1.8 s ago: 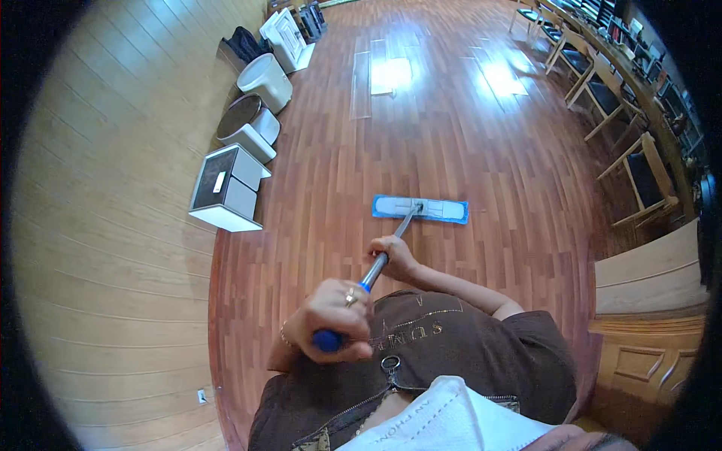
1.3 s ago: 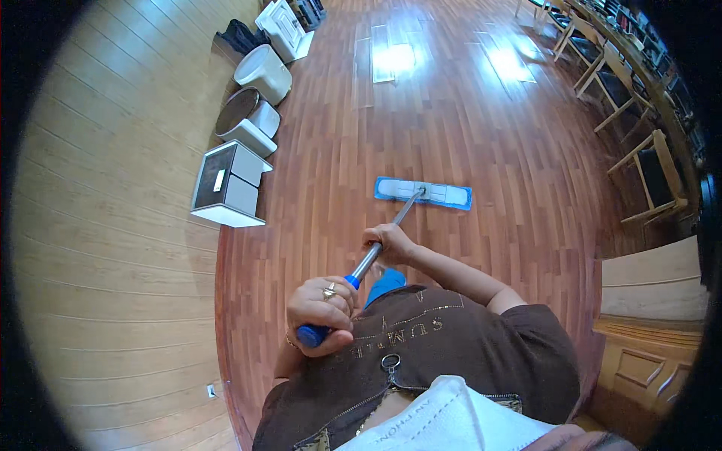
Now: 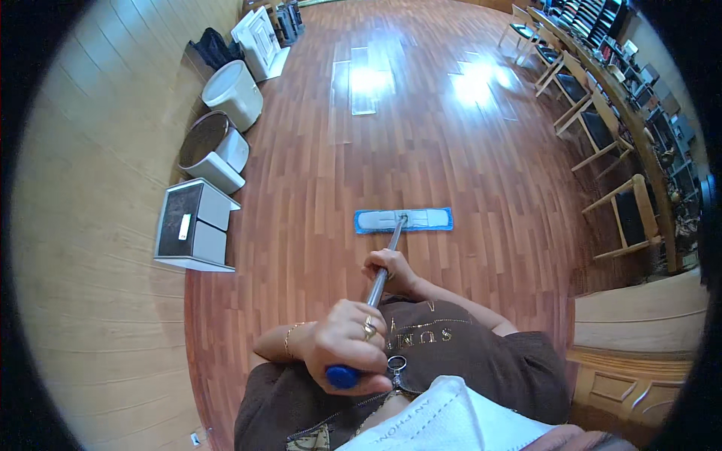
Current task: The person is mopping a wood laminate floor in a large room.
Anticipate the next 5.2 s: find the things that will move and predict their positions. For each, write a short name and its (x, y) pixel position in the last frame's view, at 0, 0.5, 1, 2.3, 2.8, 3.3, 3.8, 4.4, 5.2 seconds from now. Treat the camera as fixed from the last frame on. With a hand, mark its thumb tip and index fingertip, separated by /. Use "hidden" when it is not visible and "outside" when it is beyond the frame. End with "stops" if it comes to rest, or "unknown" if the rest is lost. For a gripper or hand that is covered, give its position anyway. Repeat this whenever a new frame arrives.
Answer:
blue flat mop with metal handle: (395, 239) (396, 180) (406, 108) (407, 59) (403, 41) (406, 24) (407, 16) (395, 14) outside
left hand: (389, 381)/(374, 370) (388, 284)/(371, 278) (419, 143)/(408, 140) (406, 68)/(401, 65) (404, 42)/(398, 39) (407, 22)/(404, 21) (411, 7)/(407, 5) (406, 9)/(401, 8) outside
right hand: (366, 271)/(371, 268) (367, 232)/(372, 227) (386, 147)/(389, 144) (392, 91)/(396, 93) (392, 73)/(394, 70) (392, 51)/(394, 49) (392, 42)/(394, 40) (388, 37)/(390, 36) (373, 21)/(377, 21)

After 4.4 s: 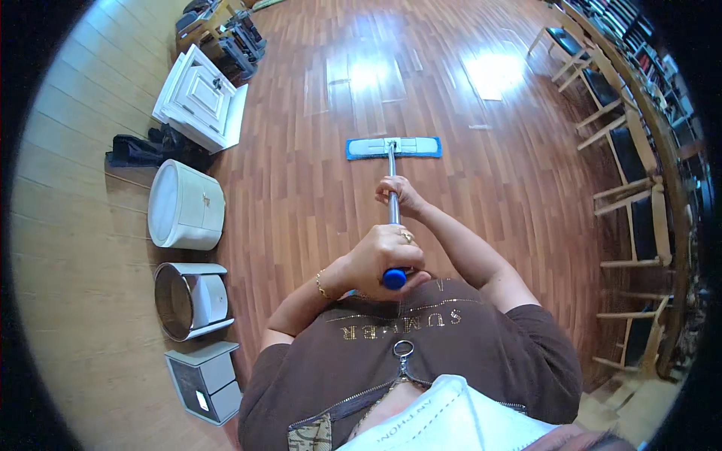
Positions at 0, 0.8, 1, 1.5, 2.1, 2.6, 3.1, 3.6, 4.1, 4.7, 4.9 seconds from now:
blue flat mop with metal handle: (393, 169) (338, 96) (343, 85) (351, 45) (348, 20) (339, 6) (320, 0) outside outside outside outside
left hand: (423, 278)/(411, 274) (335, 177)/(347, 132) (347, 124)/(342, 117) (360, 65)/(355, 61) outside/(329, 1) outside outside outside outside outside outside
right hand: (377, 199)/(382, 197) (341, 139)/(350, 137) (342, 126)/(349, 124) (348, 83)/(351, 80) (334, 70)/(336, 67) (334, 42)/(337, 40) (320, 36)/(323, 34) (320, 35)/(321, 31) (327, 18)/(330, 17) (332, 4)/(334, 3) (326, 0)/(330, 0)

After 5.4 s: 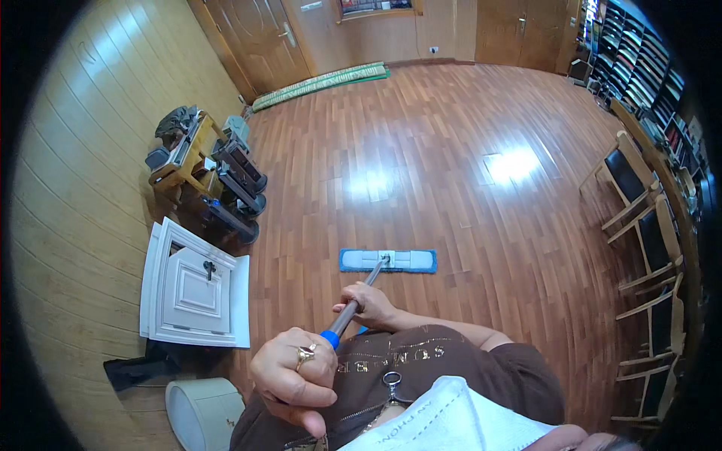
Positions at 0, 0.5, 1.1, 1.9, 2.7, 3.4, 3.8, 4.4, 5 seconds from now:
blue flat mop with metal handle: (372, 276) (357, 215) (354, 152) (309, 141) (327, 107) (365, 91) (333, 92) (291, 111) (309, 97)
left hand: (327, 434)/(332, 403) (343, 326)/(337, 310) (348, 184)/(344, 181) (295, 145)/(294, 153) (330, 95)/(323, 95) (334, 90)/(336, 88) (312, 84)/(310, 84) (308, 102)/(304, 101) (317, 95)/(314, 95)
right hand: (335, 310)/(348, 305) (336, 261)/(348, 259) (346, 190)/(356, 190) (305, 192)/(312, 186) (323, 156)/(324, 153) (356, 128)/(364, 126) (324, 131)/(332, 131) (295, 149)/(298, 149) (311, 131)/(317, 129)

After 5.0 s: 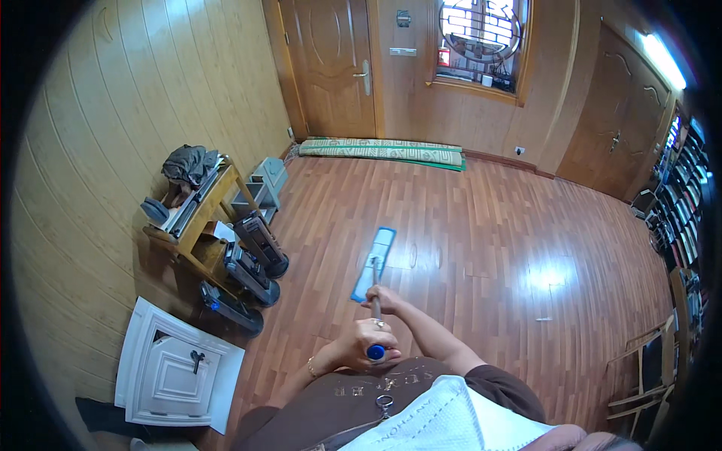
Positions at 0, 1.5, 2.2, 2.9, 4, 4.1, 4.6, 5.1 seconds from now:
blue flat mop with metal handle: (376, 277) (406, 215) (378, 186) (454, 175) (456, 165) (455, 157) (445, 127) (472, 131)
left hand: (397, 355)/(392, 350) (356, 221)/(356, 219) (409, 204)/(403, 198) (420, 172)/(422, 166) (409, 125)/(409, 126) (409, 120)/(410, 120) (433, 112)/(432, 108) (459, 124)/(458, 119)
right hand: (361, 307)/(371, 303) (374, 250)/(377, 250) (359, 228)/(363, 228) (427, 202)/(432, 206) (438, 189)/(438, 192) (434, 181)/(436, 184) (420, 153)/(427, 157) (450, 152)/(452, 156)

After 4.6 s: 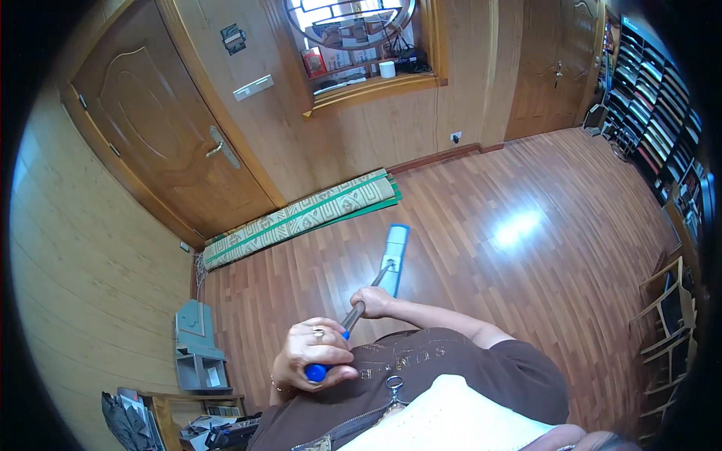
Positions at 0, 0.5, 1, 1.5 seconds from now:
blue flat mop with metal handle: (378, 281) (425, 233) (520, 242) (539, 319)
left hand: (356, 374)/(348, 362) (417, 305)/(411, 296) (472, 265)/(470, 257) (482, 272)/(491, 269)
right hand: (350, 314)/(362, 310) (392, 266)/(397, 266) (477, 252)/(482, 257) (509, 306)/(506, 315)

